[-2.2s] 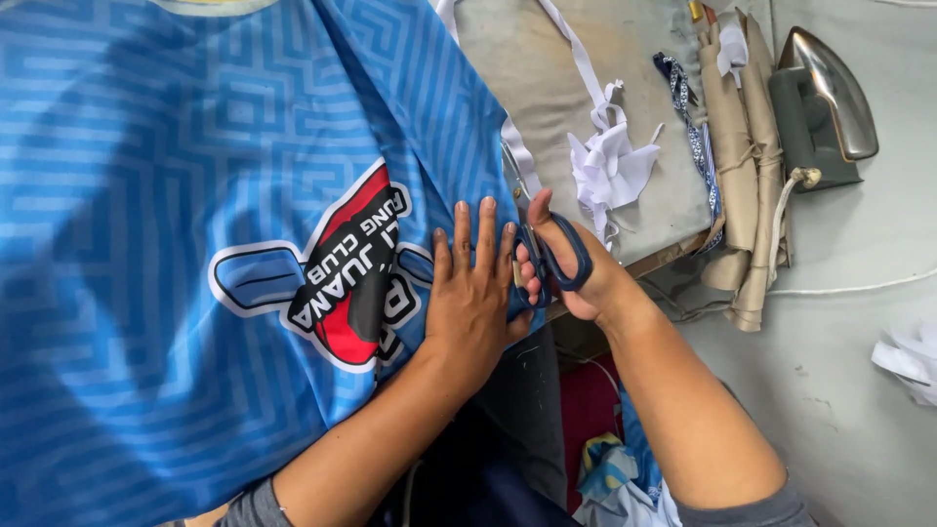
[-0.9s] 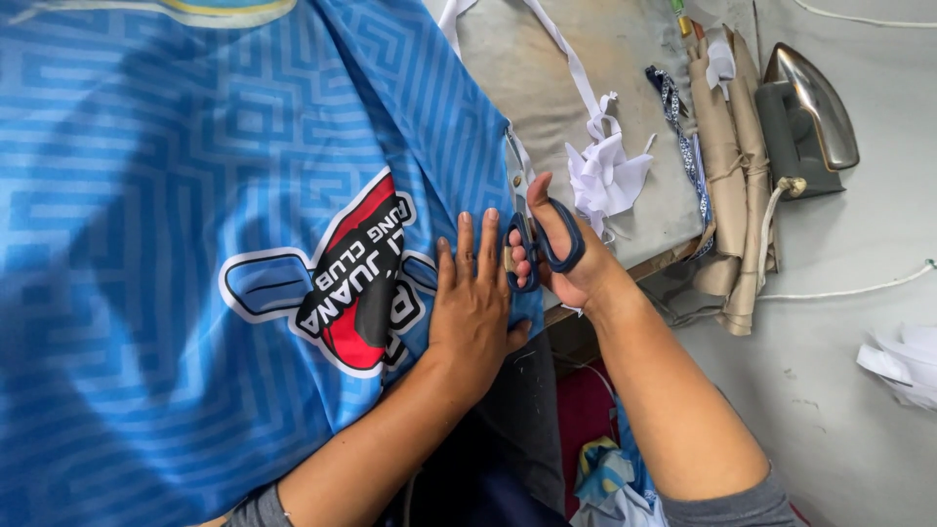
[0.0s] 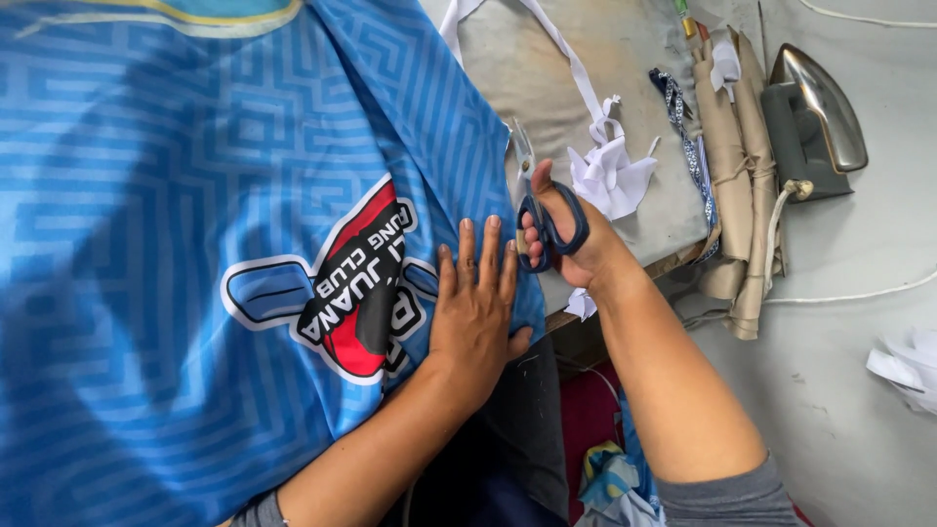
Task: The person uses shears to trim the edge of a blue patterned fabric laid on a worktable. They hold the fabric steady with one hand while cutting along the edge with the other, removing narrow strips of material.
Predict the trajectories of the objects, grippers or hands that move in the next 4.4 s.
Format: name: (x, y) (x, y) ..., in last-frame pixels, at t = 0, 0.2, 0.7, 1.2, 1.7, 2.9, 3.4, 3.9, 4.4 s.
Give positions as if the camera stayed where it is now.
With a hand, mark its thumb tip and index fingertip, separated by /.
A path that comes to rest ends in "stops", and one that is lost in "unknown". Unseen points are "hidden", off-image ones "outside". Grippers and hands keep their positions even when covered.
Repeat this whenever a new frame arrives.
blue-handled shears: (527, 179) (589, 143) (622, 137) (603, 308) (585, 304) (574, 372) (546, 281) (562, 282) (625, 278)
blue patterned fabric: (266, 242) (266, 242) (267, 238) (259, 248) (254, 251) (186, 320) (349, 251) (288, 289) (261, 280)
white fabric offcut strip: (580, 302) (548, 233) (580, 214) (591, 216) stops
left hand: (531, 332)/(512, 243) (530, 333)/(512, 242) (526, 339)/(518, 248) (486, 422)/(490, 381) (510, 305)/(501, 233) unknown
right hand: (545, 152)/(522, 222) (593, 128)/(567, 194) (601, 181)/(627, 181) (590, 350)/(597, 354) (566, 345)/(573, 356) (590, 468)/(591, 421) (522, 327)/(546, 313) (537, 327)/(559, 309) (583, 322)/(606, 317)

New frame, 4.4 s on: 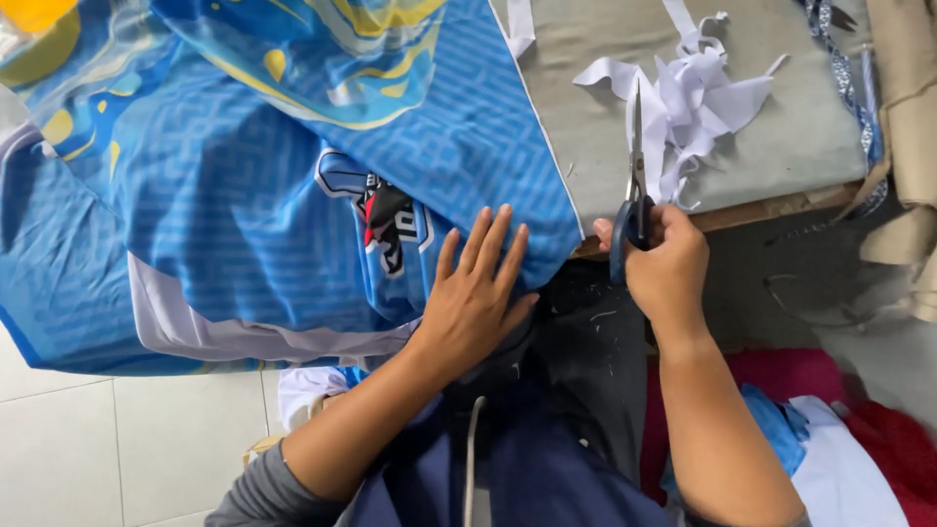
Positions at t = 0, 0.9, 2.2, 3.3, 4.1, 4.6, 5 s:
blue-handled shears: (637, 181) (585, 301) (518, 305) (529, 340) (529, 349) (515, 328) (531, 303)
blue patterned fabric: (307, 168) (359, 165) (367, 178) (366, 190) (369, 193) (368, 193) (369, 184)
left hand: (530, 295)/(525, 229) (541, 252)/(546, 242) (496, 284)/(514, 264) (492, 286)/(513, 263) (491, 291)/(510, 268) (490, 297)/(509, 267) (499, 289)/(517, 262)
right hand: (588, 228)/(621, 228) (585, 343)/(573, 345) (496, 334)/(487, 312) (497, 369)/(495, 357) (508, 375)/(487, 360) (495, 340)/(477, 341) (511, 318)/(486, 319)

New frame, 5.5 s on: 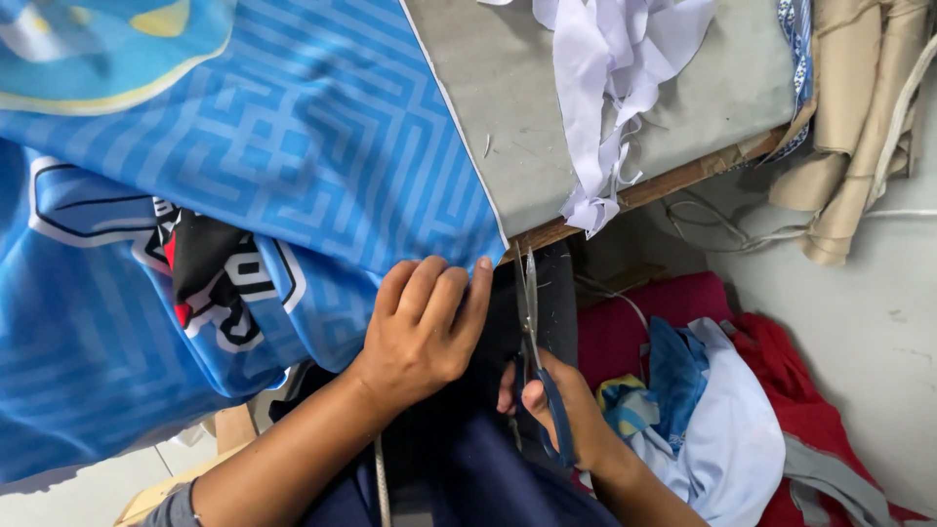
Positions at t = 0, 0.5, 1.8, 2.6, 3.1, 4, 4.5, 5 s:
blue-handled shears: (529, 329) (531, 311) (524, 293) stops
left hand: (468, 279)/(485, 266) (497, 278)/(501, 261) (484, 289)/(495, 266) (485, 284)/(493, 267) stops
right hand: (531, 388)/(501, 387) (546, 369)/(524, 373) (538, 353)/(528, 372) (534, 350)/(527, 370) (536, 352)/(533, 372) (533, 355)/(541, 379) (522, 353)/(541, 380) (526, 355)/(529, 380)

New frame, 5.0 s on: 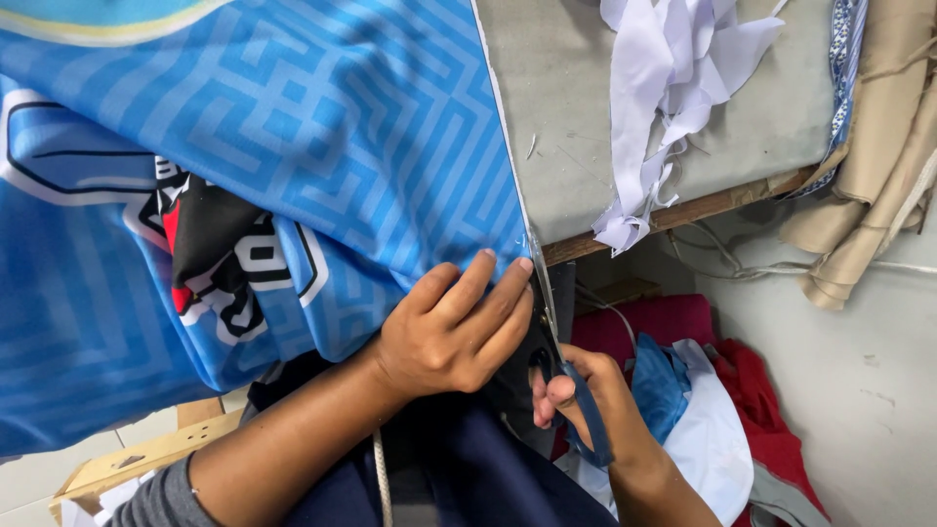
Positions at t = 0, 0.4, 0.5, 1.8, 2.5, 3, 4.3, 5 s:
blue-handled shears: (548, 315) (543, 310) (543, 310) (539, 296) (541, 287) (539, 281) (531, 262) (525, 253)
blue patterned fabric: (223, 161) (219, 161) (218, 161) (213, 161) (209, 163) stops
left hand: (521, 301)/(524, 291) (520, 302)/(523, 293) (519, 300)/(523, 293) (514, 309)/(517, 298) (511, 326)/(514, 303) (507, 328)/(513, 302) (496, 337)/(502, 308) (505, 346)/(495, 319)
right hand: (548, 379)/(539, 400) (545, 371)/(540, 395) (542, 370)/(539, 394) (526, 351)/(537, 384) (529, 348)/(544, 378) (537, 341)/(539, 368) (523, 322)/(524, 351) (513, 321)/(529, 349)

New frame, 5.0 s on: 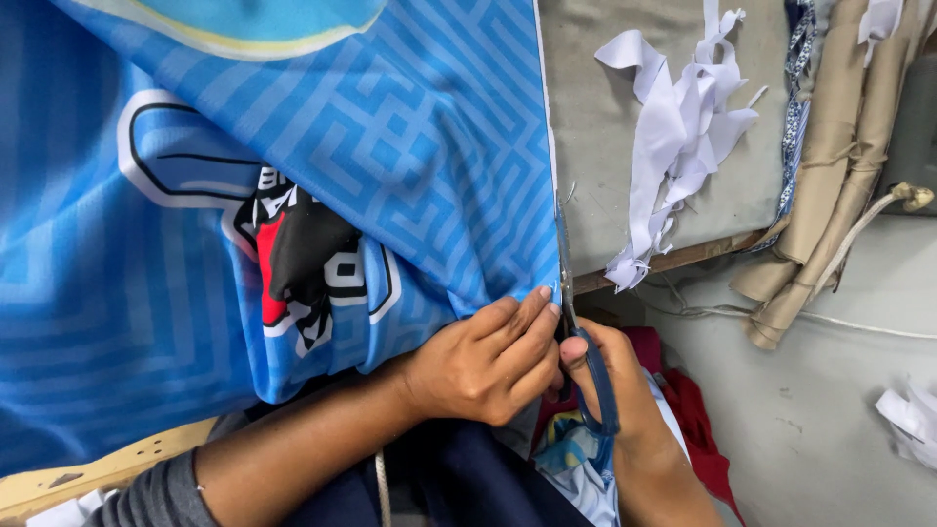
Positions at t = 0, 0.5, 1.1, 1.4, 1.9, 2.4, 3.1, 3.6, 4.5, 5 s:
blue-handled shears: (567, 285) (568, 285) (566, 282) (562, 274) (563, 271) (563, 267) (565, 260) (564, 252) (560, 236) (558, 232)
left hand: (566, 369)/(549, 344) (559, 367)/(550, 342) (545, 362)/(553, 342) (543, 363)/(550, 342) (545, 359)/(547, 339) (546, 358)/(550, 339) (544, 358)/(550, 340) (541, 358)/(549, 338) (542, 344)/(531, 345) (549, 335)/(530, 348)
right hand: (563, 347)/(557, 372) (562, 342)/(556, 373) (565, 333)/(556, 369) (560, 322)/(553, 362) (551, 315)/(549, 358) (565, 314)/(562, 358) (559, 306)/(557, 344) (558, 297)/(555, 334) (550, 283)/(568, 321) (566, 265)/(589, 320)

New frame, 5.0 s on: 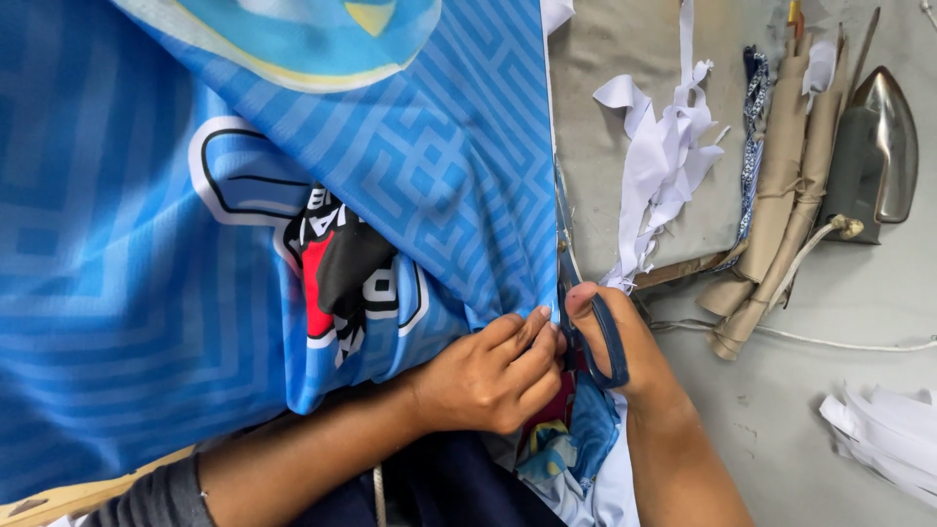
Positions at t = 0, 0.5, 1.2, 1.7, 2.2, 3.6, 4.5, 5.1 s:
blue-handled shears: (564, 252) (562, 246) (563, 227) (563, 221) (564, 216) (574, 197) stops
left hand: (564, 346)/(545, 358) (558, 346)/(544, 356) (550, 362)/(541, 363) (547, 362)/(541, 362) (549, 362)/(539, 365) (525, 244)/(545, 146) stops
right hand: (573, 283)/(590, 332) (566, 278)/(582, 327) (563, 255)/(558, 315) (583, 241)/(554, 309) (581, 236)/(552, 304) (584, 218)/(566, 292) (556, 214)/(558, 296) (563, 216)/(561, 292)

